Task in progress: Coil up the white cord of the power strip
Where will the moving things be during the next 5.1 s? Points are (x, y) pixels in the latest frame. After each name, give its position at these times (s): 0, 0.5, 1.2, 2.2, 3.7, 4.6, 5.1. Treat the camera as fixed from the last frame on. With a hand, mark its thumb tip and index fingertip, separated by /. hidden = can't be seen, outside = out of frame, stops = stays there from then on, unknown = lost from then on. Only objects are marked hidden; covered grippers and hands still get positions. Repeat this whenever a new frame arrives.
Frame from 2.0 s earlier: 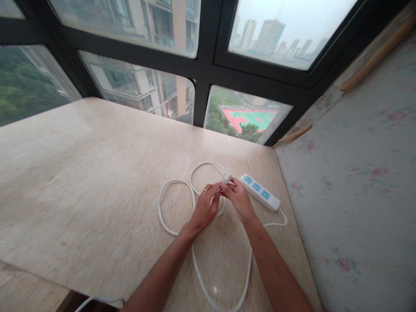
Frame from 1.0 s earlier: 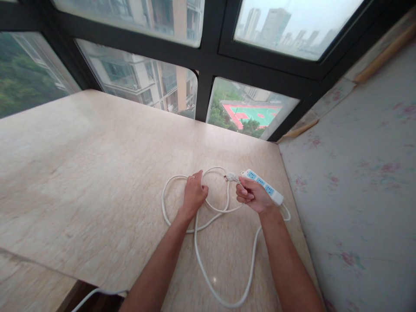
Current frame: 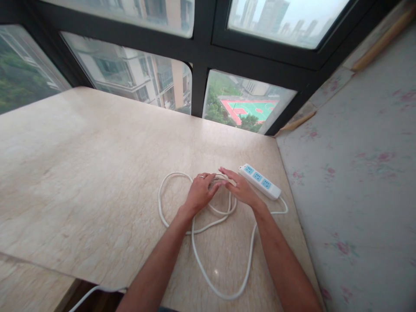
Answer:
white power strip cord with plug: (220, 210) (217, 205) (216, 205) (213, 193) (180, 217) (88, 232) (98, 254)
left hand: (219, 184)/(218, 175) (211, 178)/(209, 177) (208, 179)/(206, 179) (199, 166)/(201, 178) (141, 223)/(147, 226) (25, 270)/(32, 272) (25, 293)/(42, 294)
right hand: (222, 182)/(218, 170) (226, 189)/(228, 183) (229, 189)/(228, 188) (228, 177)/(223, 165) (193, 245)/(209, 212) (315, 228)/(314, 234) (244, 222)/(238, 212)

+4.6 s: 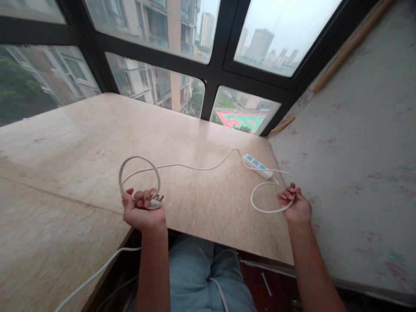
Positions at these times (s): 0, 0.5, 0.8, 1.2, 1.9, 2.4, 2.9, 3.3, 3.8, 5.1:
white power strip cord with plug: (158, 176) (178, 175) (183, 177) (183, 178) (174, 178) (179, 187) (194, 203) (201, 213) (207, 221) (207, 219)
left hand: (126, 192)/(131, 193) (149, 187)/(155, 189) (150, 187)/(159, 189) (155, 187)/(163, 189) (153, 192)/(163, 197) (175, 198)/(183, 200) (196, 214)/(195, 212) (182, 203)/(184, 203) (197, 209)/(197, 213) (200, 220)/(194, 203)
right hand: (293, 183)/(292, 185) (248, 185)/(243, 181) (230, 189)/(228, 171) (215, 176)/(209, 161) (211, 163)/(206, 161) (194, 199)/(188, 198) (215, 197)/(214, 198) (220, 198)/(214, 199) (213, 203)/(212, 197) (198, 204)/(196, 202)

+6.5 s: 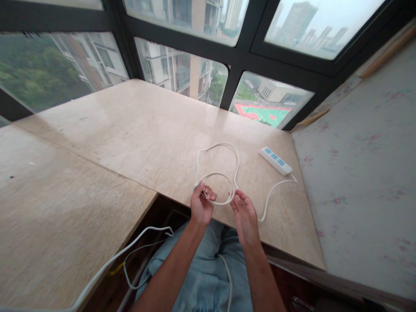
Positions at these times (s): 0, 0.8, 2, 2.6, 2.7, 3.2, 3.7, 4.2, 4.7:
white power strip cord with plug: (216, 186) (231, 187) (234, 185) (218, 193) (219, 194) (212, 179) (214, 180) (216, 181) (223, 195)
left hand: (206, 183)/(203, 189) (224, 197)/(225, 196) (209, 191)/(208, 187) (210, 178)/(217, 185) (212, 182)/(218, 186) (192, 172)/(201, 182) (195, 175)/(199, 182) (203, 177)/(204, 188) (210, 175)/(224, 183)
right hand: (236, 195)/(236, 191) (226, 198)/(221, 194) (231, 193)/(227, 185) (220, 199)/(222, 207) (220, 200)/(224, 205) (227, 184)/(226, 176) (227, 194)/(230, 177) (240, 182)/(230, 183) (245, 182)/(236, 190)

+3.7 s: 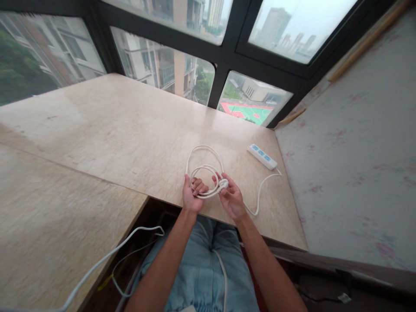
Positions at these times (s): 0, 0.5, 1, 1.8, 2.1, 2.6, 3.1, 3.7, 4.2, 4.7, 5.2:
white power strip cord with plug: (207, 179) (209, 180) (217, 193) (216, 194) (213, 191) (214, 185) (219, 183) (219, 184) (209, 205) (210, 197) (211, 197)
left hand: (187, 175)/(192, 182) (196, 177)/(197, 188) (202, 175)/(216, 181) (198, 173)/(214, 190) (197, 175)/(205, 190) (193, 177)/(204, 191) (204, 183)/(216, 192) (198, 181)/(198, 177) (195, 179)/(209, 187) (205, 176)/(208, 188) (202, 175)/(209, 186)
right hand: (221, 191)/(223, 175) (233, 179)/(223, 181) (237, 179)/(229, 187) (197, 192)/(207, 190) (208, 176)/(206, 172) (223, 184)/(221, 180) (226, 185)/(225, 184) (231, 183)/(230, 185) (207, 189)/(208, 192) (197, 178)/(202, 185) (201, 161)/(203, 173)

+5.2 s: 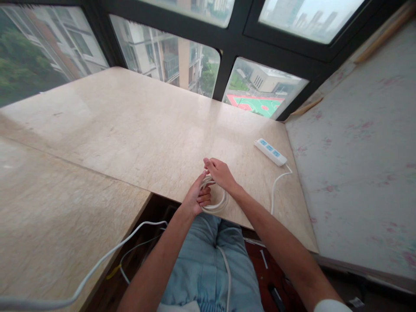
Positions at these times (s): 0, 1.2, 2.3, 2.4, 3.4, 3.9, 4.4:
white power strip cord with plug: (214, 195) (216, 193) (223, 215) (225, 219) (228, 207) (225, 197) (228, 185)
left hand: (205, 172)/(213, 184) (199, 184)/(209, 194) (201, 185)/(217, 195) (206, 183)/(220, 200) (218, 198)/(222, 200) (219, 195)/(217, 201) (219, 190)/(222, 190)
right hand: (204, 158)/(206, 170) (228, 186)/(219, 187) (233, 192)/(223, 204) (230, 194)/(225, 209) (220, 191)/(222, 191) (240, 201)/(237, 195) (231, 205)/(237, 189)

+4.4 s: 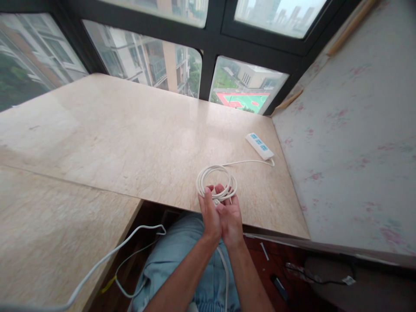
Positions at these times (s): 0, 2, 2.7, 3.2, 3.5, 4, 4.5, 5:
white power strip cord with plug: (216, 184) (227, 196) (225, 193) (226, 199) (229, 199) (224, 190) (224, 195) (233, 200)
left hand: (209, 189)/(213, 189) (209, 176)/(224, 186) (207, 181)/(213, 191) (214, 181)/(223, 191) (216, 187)/(219, 195) (210, 180)/(214, 180) (213, 183)/(217, 190) (213, 174)/(230, 190)
right hand: (220, 203)/(226, 186) (222, 158)/(218, 174) (234, 192)/(229, 177) (231, 187)/(226, 185) (235, 191)/(229, 176) (236, 183)/(238, 175) (231, 181)/(230, 182) (220, 185)/(226, 190)

